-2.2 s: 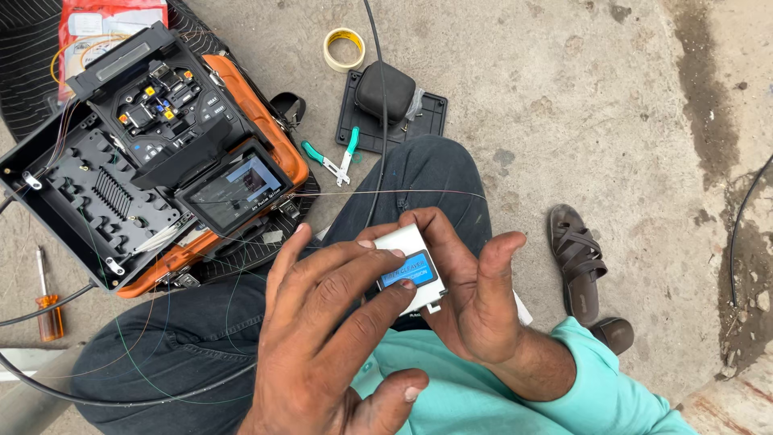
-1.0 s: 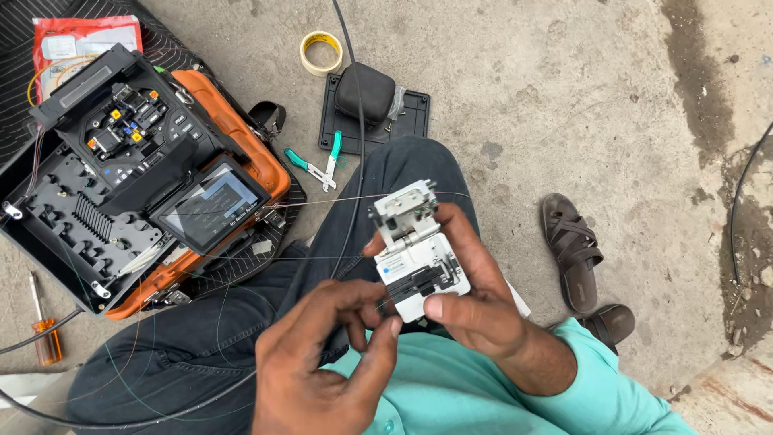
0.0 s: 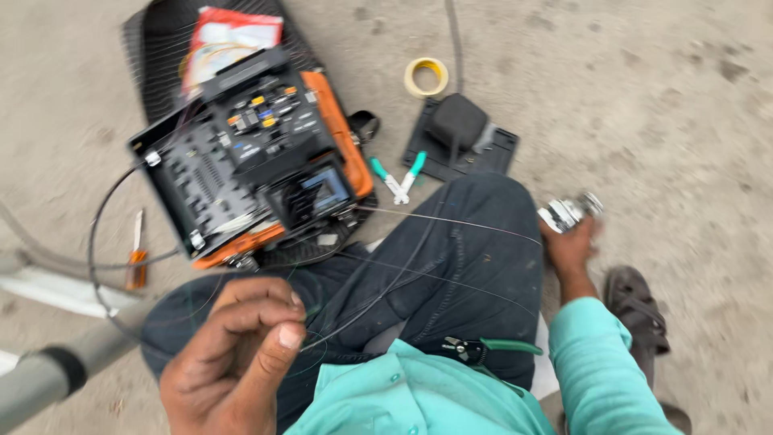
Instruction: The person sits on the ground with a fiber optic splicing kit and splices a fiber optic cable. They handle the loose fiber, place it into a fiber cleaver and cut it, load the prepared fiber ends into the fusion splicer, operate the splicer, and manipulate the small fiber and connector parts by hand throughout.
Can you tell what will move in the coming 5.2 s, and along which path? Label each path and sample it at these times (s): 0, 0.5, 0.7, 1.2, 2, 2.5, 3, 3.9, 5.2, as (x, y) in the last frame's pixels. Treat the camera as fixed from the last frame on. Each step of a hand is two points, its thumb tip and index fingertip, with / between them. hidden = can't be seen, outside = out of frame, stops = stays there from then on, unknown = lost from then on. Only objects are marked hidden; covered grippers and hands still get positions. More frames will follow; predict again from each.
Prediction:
thin green optical fiber: (199, 314) (178, 359) (161, 369) hidden hidden (324, 21) (325, 31) (314, 103) (309, 107)
left hand: (298, 326)/(293, 314) (373, 309)/(382, 295) (366, 323)/(375, 300) outside/(6, 32) outside (308, 19)/(307, 7) (239, 42)/outside (270, 98)/(268, 88) (269, 95)/(263, 79)
right hand: (529, 204)/(598, 188) (412, 313)/(401, 275) (373, 314)/(365, 301) outside outside (328, 38)/(327, 18) (337, 38)/(332, 30) (325, 107)/(316, 95) (322, 113)/(311, 98)

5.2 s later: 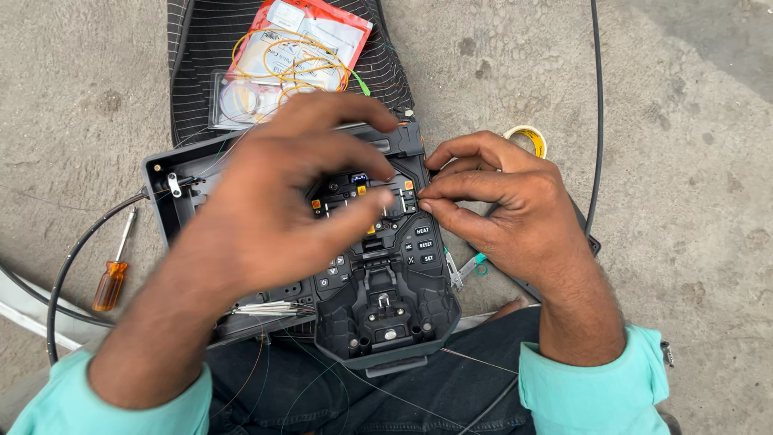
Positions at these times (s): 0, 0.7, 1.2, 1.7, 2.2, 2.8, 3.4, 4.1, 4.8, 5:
black fusion splicer with hinged covers: (377, 242) (372, 233) (373, 229) stops
thin green optical fiber: (417, 199) (432, 198) hidden hidden hidden hidden hidden (303, 402) stops
left hand: (394, 212)/(392, 184) (347, 218)/(335, 179) (261, 171)/(261, 114) (291, 153)/(288, 133) (265, 157)/(273, 154) (273, 142)/(270, 136) outside/(148, 381) outside outside outside
right hand: (430, 212)/(424, 190) (441, 205)/(438, 192) (452, 178)/(451, 147) (419, 130)/(412, 103) (444, 139)/(436, 129) (437, 116)/(432, 117) (691, 200)/outside outside/(443, 360) (454, 421)/(476, 357) (407, 417)/(419, 341)

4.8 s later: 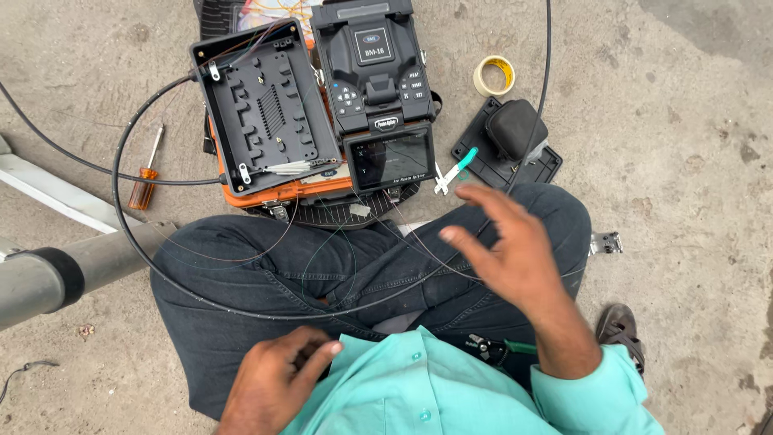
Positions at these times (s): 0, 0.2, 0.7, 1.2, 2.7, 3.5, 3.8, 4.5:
thin green optical fiber: (321, 250) (321, 250) (314, 241) (306, 229) (296, 213) (227, 246) stops
thin pink optical fiber: (441, 260) (440, 242) (438, 215) (470, 216) (478, 225) (494, 236) stops
left hand: (339, 348)/(331, 338) (337, 347)/(331, 339) (352, 268)/(338, 247) (316, 287)/(311, 276) (284, 223)/(271, 200) (372, 308)/(369, 285) (411, 320)/(413, 296) (394, 343)/(395, 316)
right hand: (441, 240)/(457, 194) (404, 265)/(413, 209) (465, 232)/(464, 216) (475, 235)/(477, 209) (461, 245)/(465, 207) (445, 179)/(472, 134) (424, 298)/(419, 260) (488, 366)/(483, 341)

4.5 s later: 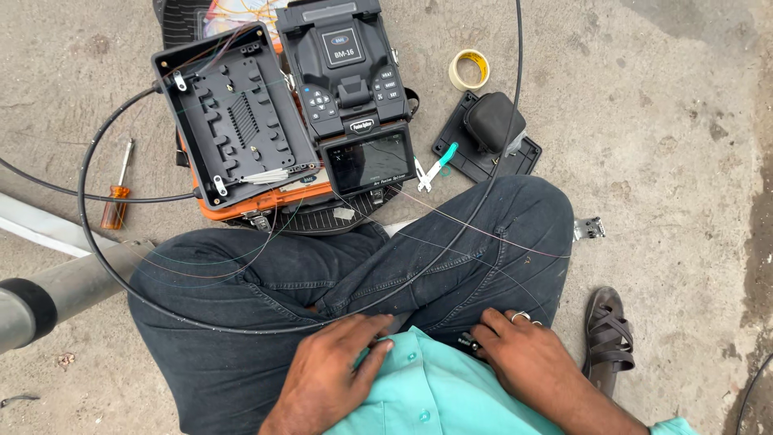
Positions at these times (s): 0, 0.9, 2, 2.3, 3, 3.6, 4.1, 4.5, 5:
clear splice protection sleeve: hidden hidden hidden hidden hidden (293, 267) (258, 261) (202, 234) (261, 239)
thin green optical fiber: (205, 262) (205, 262) (268, 225) (285, 215) (294, 249) (278, 238) (208, 285) (261, 253) (276, 286)
left hand: (387, 347)/(386, 319) (307, 314)/(297, 306) (307, 235)/(291, 216) (303, 238)/(296, 226) (246, 209)/(252, 185) (271, 301)/(288, 273) (306, 348)/(292, 314) (185, 231)/(221, 228) (256, 227)/(285, 240)
right hand: (483, 360)/(476, 335) (430, 297)/(431, 267) (371, 327)/(361, 299) (339, 249)/(324, 238) (304, 232)/(301, 244) (297, 273)/(276, 250) (287, 264)/(278, 256) (293, 282)/(286, 271) (338, 364)/(274, 290)

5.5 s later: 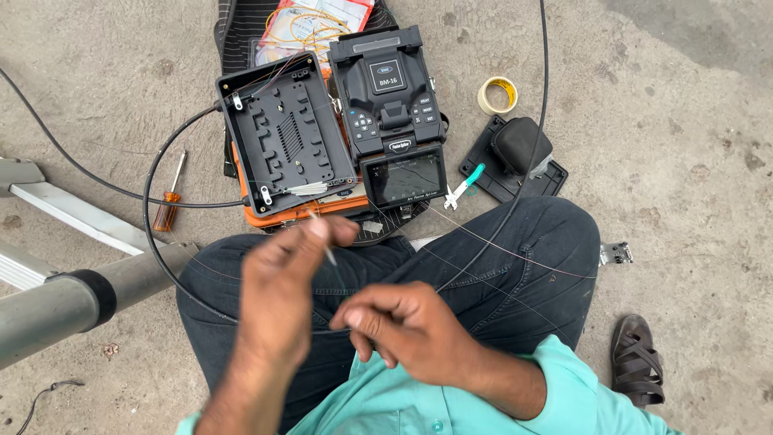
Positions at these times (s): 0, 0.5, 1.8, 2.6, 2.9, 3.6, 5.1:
clear splice protection sleeve: (324, 239) (292, 101) (343, 101) (352, 101) (350, 100) (344, 98) (390, 83)
thin green optical fiber: (342, 284) (335, 284) (337, 102) (348, 103) hidden hidden (377, 84)
left hand: (315, 218)/(342, 226) (292, 106)/(293, 107) (338, 106)/(338, 98) (336, 115)/(344, 97) (334, 119)/(345, 99) (329, 106)/(340, 91) (369, 91)/(374, 76)
right hand: (349, 320)/(335, 326) (383, 372)/(389, 367) (389, 117)/(380, 49) (410, 111)/(402, 89) (398, 84)/(393, 73) (403, 85)/(396, 61) (406, 95)/(407, 80)

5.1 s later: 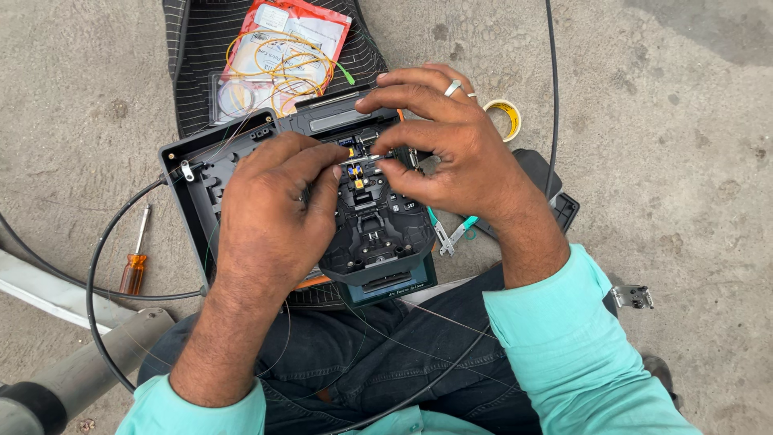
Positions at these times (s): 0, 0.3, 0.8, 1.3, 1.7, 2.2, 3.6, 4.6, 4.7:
clear splice protection sleeve: (360, 160) (363, 158) (358, 140) (358, 138) (363, 137) (363, 135) hidden hidden hidden
thin green optical fiber: (344, 162) (347, 163) (322, 149) (322, 146) (322, 150) (315, 144) (286, 143) hidden hidden
left hand: (334, 172)/(339, 153) (332, 165)/(338, 144) (292, 153)/(295, 120) (271, 111)/(276, 97) (296, 170)/(296, 166) (272, 153)/(285, 163) (270, 143)/(274, 152) (80, 233)/(69, 191) (53, 222)/(41, 188)
right hand: (382, 169)/(381, 155) (378, 166)/(378, 150) (388, 139)/(391, 131) (392, 133)/(392, 129) (396, 134)/(397, 126) (397, 132)/(398, 123) (408, 107)/(410, 103) (453, 84)/(453, 77) (461, 84)/(457, 77)

